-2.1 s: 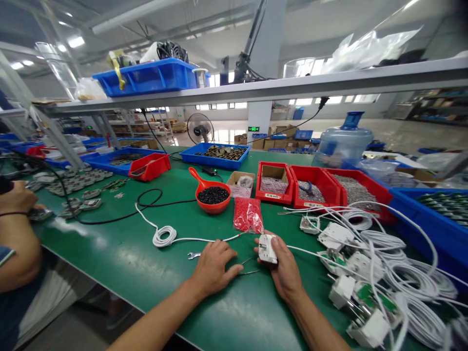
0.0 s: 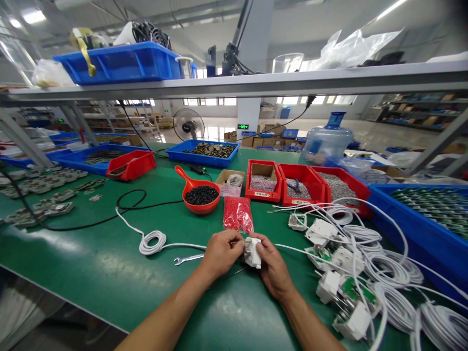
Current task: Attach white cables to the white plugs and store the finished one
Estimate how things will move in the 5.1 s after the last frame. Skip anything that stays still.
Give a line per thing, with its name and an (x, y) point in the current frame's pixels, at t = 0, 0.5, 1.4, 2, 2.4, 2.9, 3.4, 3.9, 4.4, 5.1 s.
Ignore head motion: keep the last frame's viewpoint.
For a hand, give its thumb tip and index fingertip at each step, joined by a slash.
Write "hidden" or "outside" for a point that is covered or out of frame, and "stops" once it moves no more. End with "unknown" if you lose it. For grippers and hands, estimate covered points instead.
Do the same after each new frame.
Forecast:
white plug: (252, 253) (249, 254) (244, 251) (247, 252) (247, 252) (248, 248) (241, 251) (240, 254) stops
coiled white cable: (152, 243) (154, 242) (169, 238) (174, 238) (174, 238) (167, 239) (165, 236) stops
left hand: (242, 242)/(244, 247) (226, 256)/(231, 249) (232, 251)/(233, 261) (233, 253)/(235, 258) (232, 253)/(233, 258) (219, 251)/(221, 247) (233, 249)/(235, 252) (231, 249)/(232, 250) (231, 248)/(233, 250) (231, 249)/(230, 253)
right hand: (258, 243)/(252, 235) (250, 247)/(248, 236) (236, 259)/(239, 241) (237, 258)/(240, 239) (238, 257)/(241, 241) (244, 249)/(246, 241) (240, 249)/(243, 240) (238, 249)/(237, 243) (239, 249)/(238, 240) (237, 253)/(236, 243)

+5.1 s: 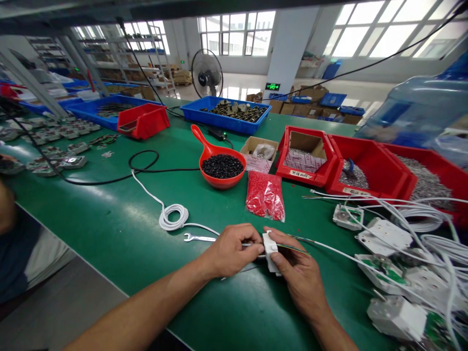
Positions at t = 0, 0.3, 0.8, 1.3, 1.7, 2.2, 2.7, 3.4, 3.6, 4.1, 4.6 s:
white plug: (272, 253) (271, 254) (279, 254) (285, 263) (287, 272) (288, 265) (293, 266) (294, 271) (293, 267) (301, 272) (299, 266)
coiled white cable: (173, 216) (174, 217) (174, 219) (174, 219) (177, 236) (207, 242) (238, 266) hidden hidden hidden hidden
small steel wrench: (202, 238) (202, 238) (202, 238) (202, 238) (202, 238) (202, 238) (202, 238) (218, 267) (220, 262) (264, 245) (275, 250)
left hand: (263, 247)/(261, 251) (261, 249)/(259, 249) (220, 241)/(215, 244) (215, 254)/(213, 254) (285, 268)/(268, 276) (271, 259)/(267, 258) (278, 257)/(274, 254) (202, 266)/(205, 264) (203, 272)/(214, 271) (260, 247)/(252, 252) (278, 257)/(262, 261)
right hand: (271, 253)/(269, 239) (270, 250)/(267, 238) (280, 246)/(273, 230) (290, 254)/(277, 233) (287, 268)/(276, 247) (279, 266)/(279, 245) (288, 261)/(282, 246) (307, 254)/(282, 238) (306, 252)/(282, 233) (319, 257)/(289, 240) (317, 253)/(292, 234)

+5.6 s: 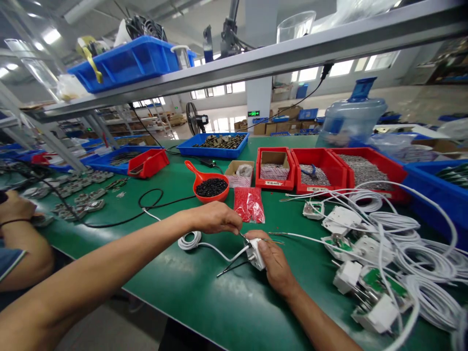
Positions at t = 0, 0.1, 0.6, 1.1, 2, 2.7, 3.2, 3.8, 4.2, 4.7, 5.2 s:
white plug: (256, 253) (255, 255) (259, 249) (257, 248) (262, 243) (260, 246) (260, 247) (256, 255) (259, 249) (261, 248) (259, 251)
left hand: (239, 234)/(238, 236) (240, 239)/(239, 240) (248, 241)/(241, 248) (250, 244)/(243, 251) (247, 249)/(258, 244) (231, 241)/(237, 236) (248, 239)/(241, 247) (239, 240)/(234, 239) (237, 233)/(233, 240) (251, 242)/(246, 255) (249, 244)/(242, 256)
right hand: (260, 240)/(245, 239) (261, 241)/(246, 239) (269, 235)/(254, 230) (267, 240)/(252, 233) (264, 235)/(257, 228) (265, 230)/(254, 230) (269, 232)/(257, 229) (257, 238)/(245, 241) (267, 233)/(254, 233) (270, 234)/(257, 232) (266, 237)/(253, 236)

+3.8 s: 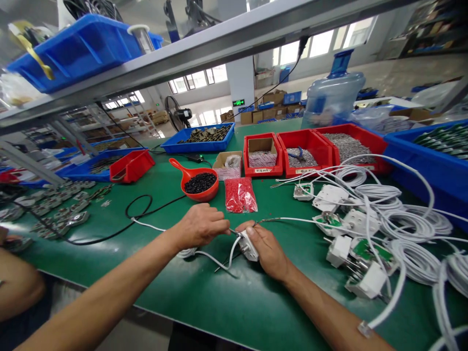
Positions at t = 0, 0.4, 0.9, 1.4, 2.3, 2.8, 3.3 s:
white plug: (248, 246) (251, 240) (253, 238) (251, 241) (237, 246) (247, 279) hidden
coiled white cable: (186, 252) (186, 252) (186, 252) (186, 252) (184, 263) (125, 253) hidden
small steel wrench: (233, 231) (229, 225) (240, 232) (239, 235) (207, 233) (207, 233) hidden
left hand: (231, 234)/(226, 233) (227, 227)/(225, 235) (243, 234)/(239, 247) (241, 236)/(235, 249) (195, 260)/(192, 251) (143, 249)/(144, 245) unknown
right hand: (248, 228)/(236, 233) (257, 223)/(245, 224) (261, 223)/(248, 222) (256, 226)/(244, 227) (225, 257)/(229, 225) (242, 263)/(232, 236) unknown

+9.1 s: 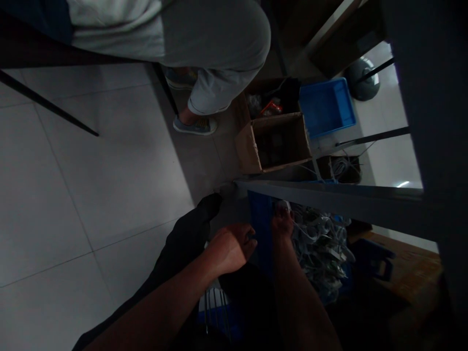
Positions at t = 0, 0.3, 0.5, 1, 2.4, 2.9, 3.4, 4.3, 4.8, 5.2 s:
left hand: (254, 241)/(257, 236) (255, 237)/(257, 233) (256, 237)/(257, 232) (252, 237)/(255, 233) (262, 322)/(244, 269) unknown

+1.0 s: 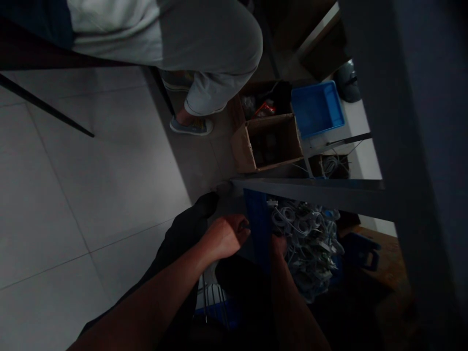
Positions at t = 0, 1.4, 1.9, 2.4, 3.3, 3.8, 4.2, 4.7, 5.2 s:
left hand: (247, 230)/(249, 227) (253, 293)/(239, 256) unknown

